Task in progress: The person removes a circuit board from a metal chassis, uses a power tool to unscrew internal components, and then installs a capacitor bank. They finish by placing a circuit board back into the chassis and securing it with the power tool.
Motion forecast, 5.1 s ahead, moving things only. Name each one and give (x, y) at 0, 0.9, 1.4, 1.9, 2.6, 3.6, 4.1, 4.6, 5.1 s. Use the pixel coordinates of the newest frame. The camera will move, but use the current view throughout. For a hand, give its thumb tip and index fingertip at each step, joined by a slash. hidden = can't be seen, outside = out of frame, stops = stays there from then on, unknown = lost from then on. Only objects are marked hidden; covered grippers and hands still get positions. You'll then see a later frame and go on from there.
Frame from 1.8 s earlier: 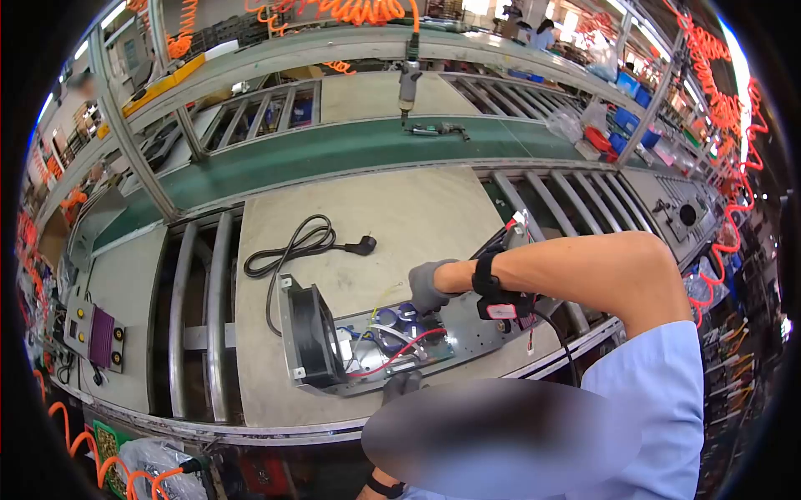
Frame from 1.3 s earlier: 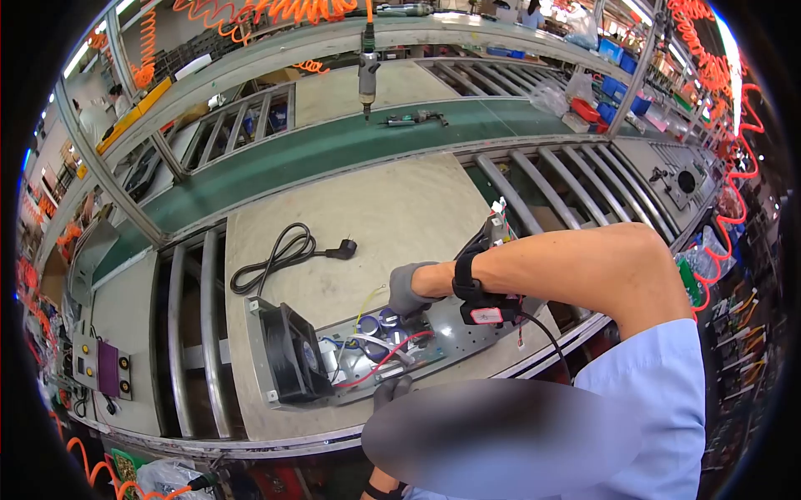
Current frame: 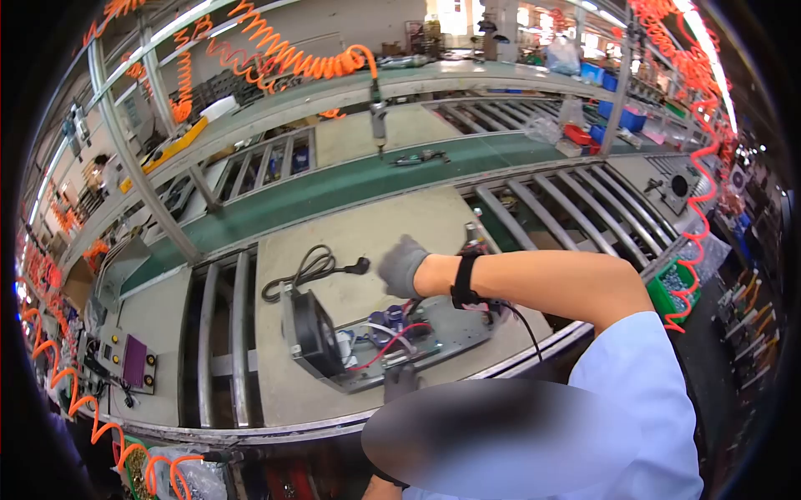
green circuit board assembly with heat sinks: hidden (735, 311) (730, 308) (733, 306) (733, 354) (557, 399) (569, 398) (541, 347) (554, 327)
left hand: (419, 380)/(412, 366) (502, 398)/(502, 366) (510, 386)/(516, 352) (506, 391)/(515, 355) (538, 389)/(543, 358) (547, 454)/(517, 465) (560, 447)/(597, 425) (384, 454)/(469, 399) (456, 400)/(500, 362)
right hand: (389, 291)/(397, 280) (718, 333)/(715, 341) (741, 289)/(754, 293) (737, 290)/(737, 295) (760, 326)/(753, 334) (587, 482)/(597, 451) (581, 418)/(570, 407) (599, 389)/(576, 364) (584, 370)/(581, 336)

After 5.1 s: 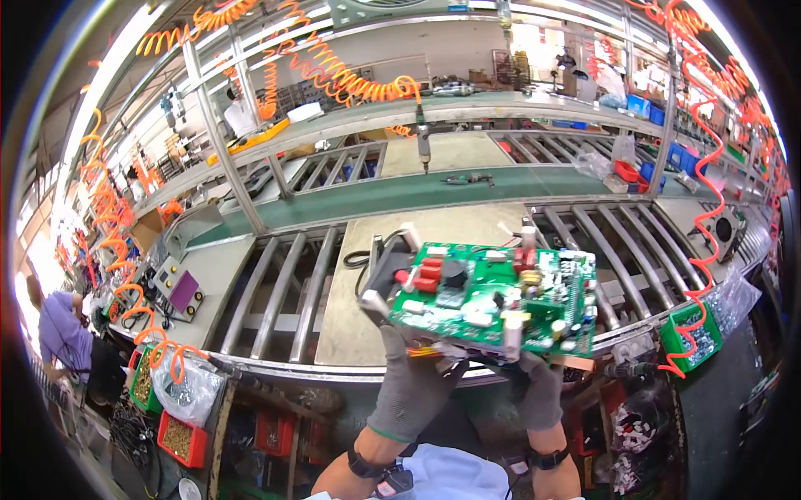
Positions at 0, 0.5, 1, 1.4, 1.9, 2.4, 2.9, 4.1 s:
green circuit board assembly with heat sinks: (482, 297) (432, 257) (417, 212) (429, 219) (412, 226) (417, 254) (430, 270) (439, 272)
left hand: (386, 328)/(439, 322) (349, 275)/(385, 252) (337, 258)/(378, 228) (365, 244)/(406, 227) (362, 243)/(386, 239) (383, 257)/(389, 262) (406, 273)/(407, 281) (409, 291)/(421, 310)
right hand: (525, 360)/(529, 328) (501, 358)/(494, 311) (520, 252)/(515, 226) (527, 225)/(521, 219) (536, 220)/(525, 221) (521, 223)/(506, 223) stops

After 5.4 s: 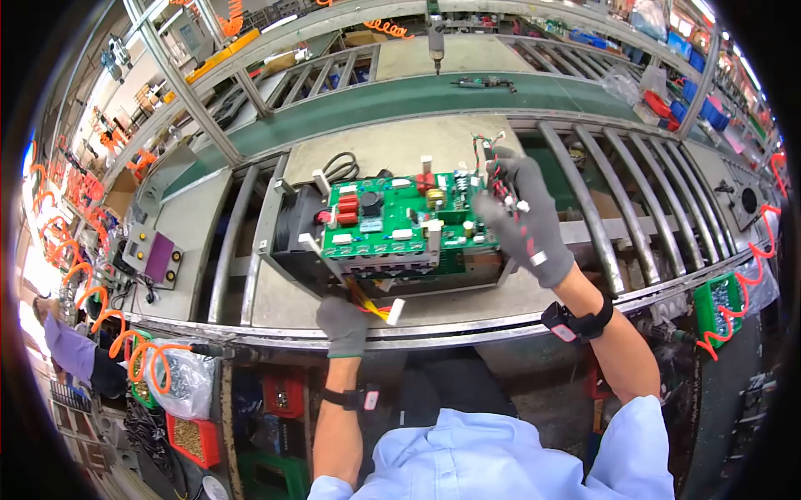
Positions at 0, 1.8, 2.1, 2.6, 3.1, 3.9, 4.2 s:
pneumatic angle wrench with orange coiled hose: (232, 354) (240, 347) (276, 376) (332, 424) (422, 356) stops
left hand: (353, 300)/(347, 305) (231, 336)/(235, 341) (261, 364)/(267, 364) (326, 444)/(336, 409) (427, 380)/(427, 365) (426, 386)/(425, 379) (430, 390)/(429, 379)
right hand: (483, 200)/(499, 169) (730, 269)/(737, 267) (762, 286)/(766, 285) (552, 292)/(548, 282) (513, 308)/(511, 300) (482, 317)/(482, 308) (485, 320)/(485, 311)

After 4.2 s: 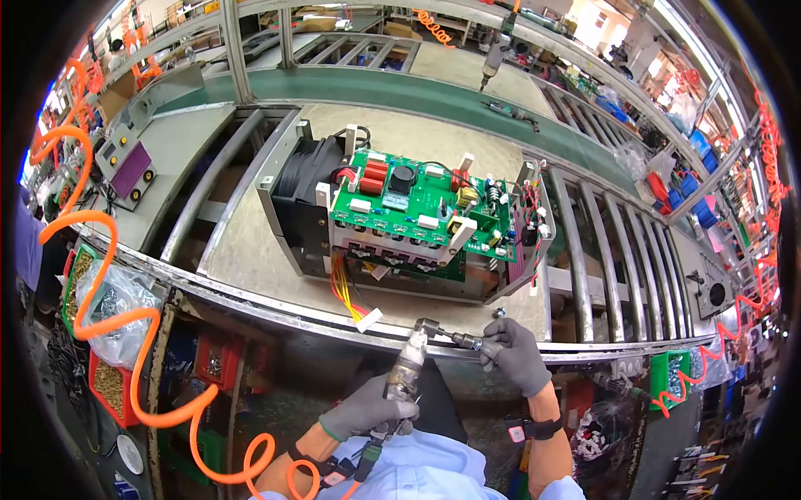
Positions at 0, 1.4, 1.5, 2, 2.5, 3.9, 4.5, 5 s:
pneumatic angle wrench with orange coiled hose: (405, 372) (414, 341) (414, 341) (416, 339) (438, 327) (442, 320) stops
left hand: (418, 412)/(413, 398) (433, 364)/(426, 353) (431, 365)/(425, 353) (432, 365)/(428, 355) (454, 351)/(445, 341) (461, 346)/(448, 338) stops
right hand: (485, 344)/(486, 335) (501, 296)/(540, 272) (490, 311)/(509, 290) (488, 279)/(482, 273) (494, 270)/(481, 255) (491, 278)/(477, 260) (491, 269)/(477, 255) (486, 279)/(476, 265)

